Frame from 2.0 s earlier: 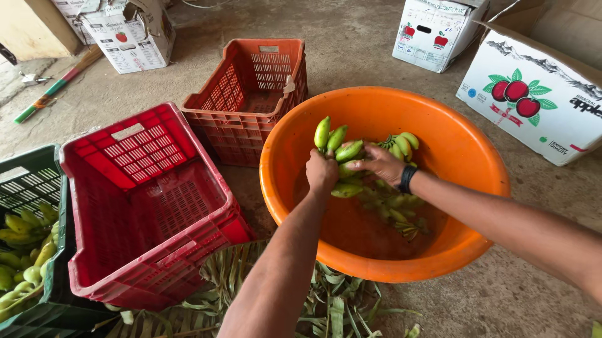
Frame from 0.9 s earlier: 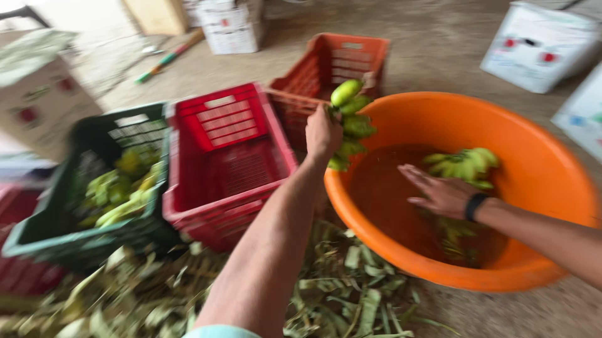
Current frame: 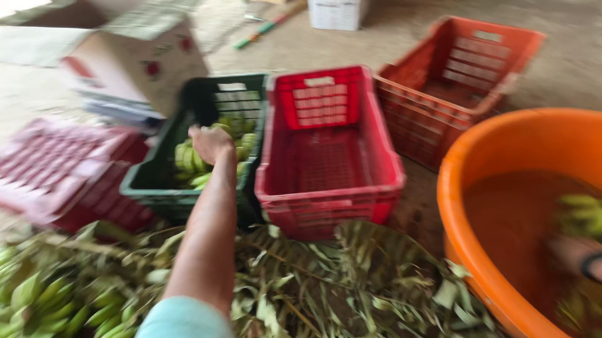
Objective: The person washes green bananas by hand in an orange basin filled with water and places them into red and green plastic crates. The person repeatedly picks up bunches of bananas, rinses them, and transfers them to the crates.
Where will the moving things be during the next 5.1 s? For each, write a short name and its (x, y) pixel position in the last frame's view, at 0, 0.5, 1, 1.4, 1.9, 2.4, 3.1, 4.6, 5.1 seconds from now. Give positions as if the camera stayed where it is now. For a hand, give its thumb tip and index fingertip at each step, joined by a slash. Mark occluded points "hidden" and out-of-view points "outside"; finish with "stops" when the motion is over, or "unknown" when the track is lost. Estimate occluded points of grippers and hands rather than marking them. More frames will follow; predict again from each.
bunch of green bananas: (581, 302) (581, 302) (581, 302) (581, 302) (540, 255) (590, 173) outside (187, 173) (187, 173)
left hand: (212, 130)/(206, 129) (507, 199)/(522, 183) (492, 229)/(493, 219) (480, 226)/(480, 218) (484, 246)/(484, 239) (551, 165)/(506, 144) (570, 94)/(539, 42) (204, 149)/(201, 154) (432, 104)/(428, 115)
right hand: (528, 246)/(527, 232) (549, 275)/(539, 253) (519, 269)/(521, 258) (560, 243)/(561, 234) (517, 251)/(519, 249) (544, 170)/(548, 164) (571, 72)/(572, 56) (281, 168)/(274, 147) (466, 129)/(464, 119)

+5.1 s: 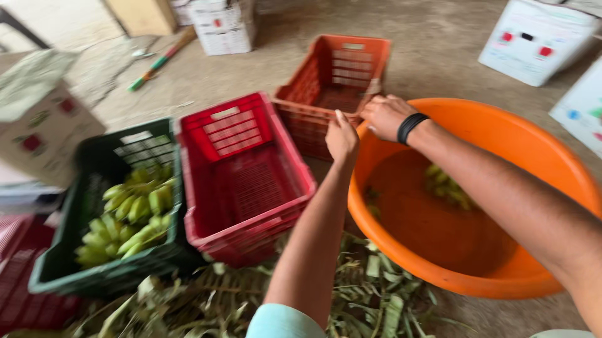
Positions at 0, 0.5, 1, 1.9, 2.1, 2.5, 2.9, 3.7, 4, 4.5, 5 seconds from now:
fan-shaped bunch of green bananas: (448, 185) (461, 173) (459, 166) (409, 201) (429, 188) (428, 141) (419, 136) (331, 126) (241, 144) (132, 175) (145, 138)
left hand: (338, 111)/(339, 120) (418, 148)/(408, 151) (422, 167)/(413, 167) (384, 143)/(383, 136) (389, 151)/(381, 150) (423, 137)/(419, 143) (426, 138)/(399, 130) (331, 126)/(314, 125) (231, 145)/(218, 152) (127, 181)/(122, 194) (237, 146)/(234, 140)
right hand: (369, 128)/(366, 119) (465, 157)/(464, 149) (445, 163)/(442, 158) (405, 204)/(404, 196) (429, 181)/(427, 173) (435, 139)/(432, 133) (430, 142)/(426, 140) (357, 128)/(355, 125) (278, 153)/(273, 148) (227, 214)/(221, 216) (294, 145)/(290, 150)

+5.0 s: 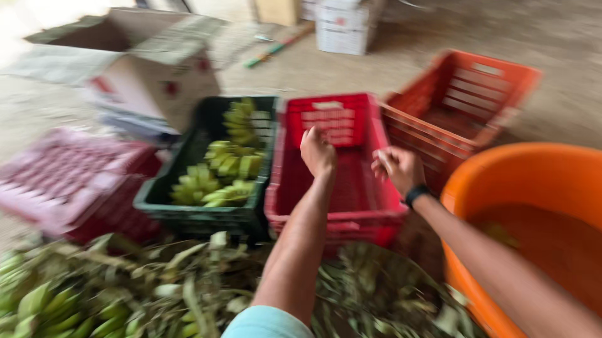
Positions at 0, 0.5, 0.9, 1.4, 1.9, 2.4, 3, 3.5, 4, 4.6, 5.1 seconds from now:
bunch of yellow-green bananas: (499, 237) (499, 237) (483, 250) (517, 221) outside (561, 167) (493, 141) (292, 138) (227, 138) (243, 151) (243, 151)
left hand: (325, 141)/(323, 136) (495, 199)/(502, 198) (481, 194)/(478, 194) (478, 191)/(470, 190) (574, 172)/(578, 179) (550, 143)/(519, 155) (472, 122)/(458, 133) (274, 130)/(277, 138) (244, 140)/(233, 132) (384, 141)/(390, 134) (439, 169)/(454, 161)
right hand: (383, 154)/(376, 158) (526, 204)/(526, 208) (479, 246)/(462, 220) (526, 227)/(518, 210) outside outside (525, 280)/(527, 271) (367, 139)/(365, 138) (258, 154)/(258, 134) (493, 199)/(474, 183) (475, 284)/(469, 274)

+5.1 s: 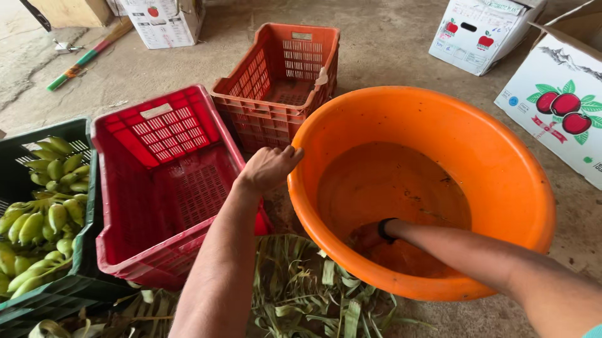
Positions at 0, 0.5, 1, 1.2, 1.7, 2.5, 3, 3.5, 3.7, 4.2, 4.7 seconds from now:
small cluster of green bananas: (357, 240) (364, 137) (326, 143) (328, 148) (214, 154) hidden hidden hidden hidden hidden hidden
left hand: (287, 165)/(296, 153) (321, 150)/(318, 132) (336, 129)/(320, 128) (333, 138)/(326, 134) (185, 131)/(192, 150) (234, 174)/(222, 172) (249, 173)/(234, 166) (97, 259)/(67, 258) outside outside outside
right hand: (360, 252)/(356, 243) (353, 133)/(355, 138) (340, 111)/(343, 132) (354, 138)/(376, 141) (365, 149)/(387, 152) (250, 182)/(250, 176) (212, 159)/(209, 153) (153, 200)/(156, 197) (76, 247)/(78, 243) outside (145, 298)/(133, 304)

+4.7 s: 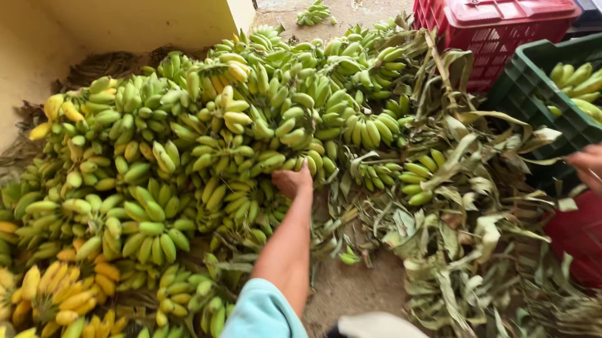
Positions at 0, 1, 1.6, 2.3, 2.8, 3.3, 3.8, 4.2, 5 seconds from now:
bunch of light green bananas: (310, 161) (320, 166) (334, 172) (333, 185) (384, 148) outside outside outside hidden
bunch of short green bananas: hidden (277, 186) (286, 171) (286, 181) (339, 152) outside outside outside hidden
left hand: (303, 157)/(276, 172) (326, 195)/(315, 190) (301, 191)/(294, 169) (295, 187)/(289, 171) (341, 140)/(345, 129) outside outside outside (519, 138)/(512, 137)
right hand: (553, 175)/(546, 166) (347, 195)/(354, 187) (322, 187)/(347, 164) (344, 189)/(352, 170) (398, 140)/(399, 131) outside outside outside (533, 139)/(532, 142)

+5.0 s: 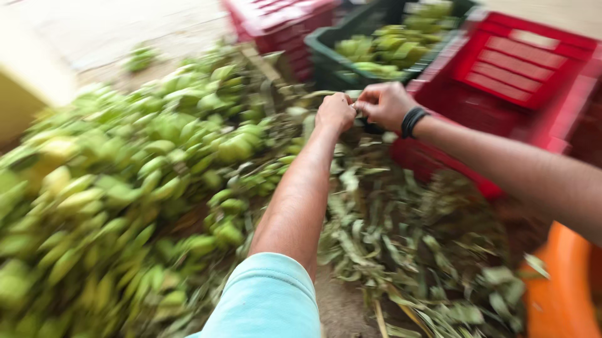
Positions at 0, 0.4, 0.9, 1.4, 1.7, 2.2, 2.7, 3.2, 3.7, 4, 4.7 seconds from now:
bunch of thick green bananas: (221, 230) (221, 230) (221, 230) (221, 230) (221, 230) (221, 230) (217, 205) (201, 186) (210, 154) (265, 126) outside
small bunch of green bananas: (280, 163) (280, 163) (280, 163) (280, 163) (280, 163) (280, 163) (270, 157) (271, 152) (258, 126) (314, 104) outside
left hand: (353, 105)/(350, 107) (233, 187)/(215, 190) (236, 223)/(218, 212) (243, 174)/(221, 155) (229, 205)/(220, 200) (231, 197)/(208, 179) (240, 217)/(225, 211) (232, 198)/(240, 182) (228, 143)/(246, 145) (275, 114)/(289, 119) (585, 109)/(581, 100)
right hand: (357, 104)/(359, 106) (289, 191)/(293, 188) (302, 196)/(300, 193) (242, 194)/(236, 171) (293, 154)/(295, 153) (298, 169)/(286, 154) (300, 181)/(286, 156) (295, 180)/(286, 153) (280, 135)/(284, 115) (315, 104)/(325, 88) outside

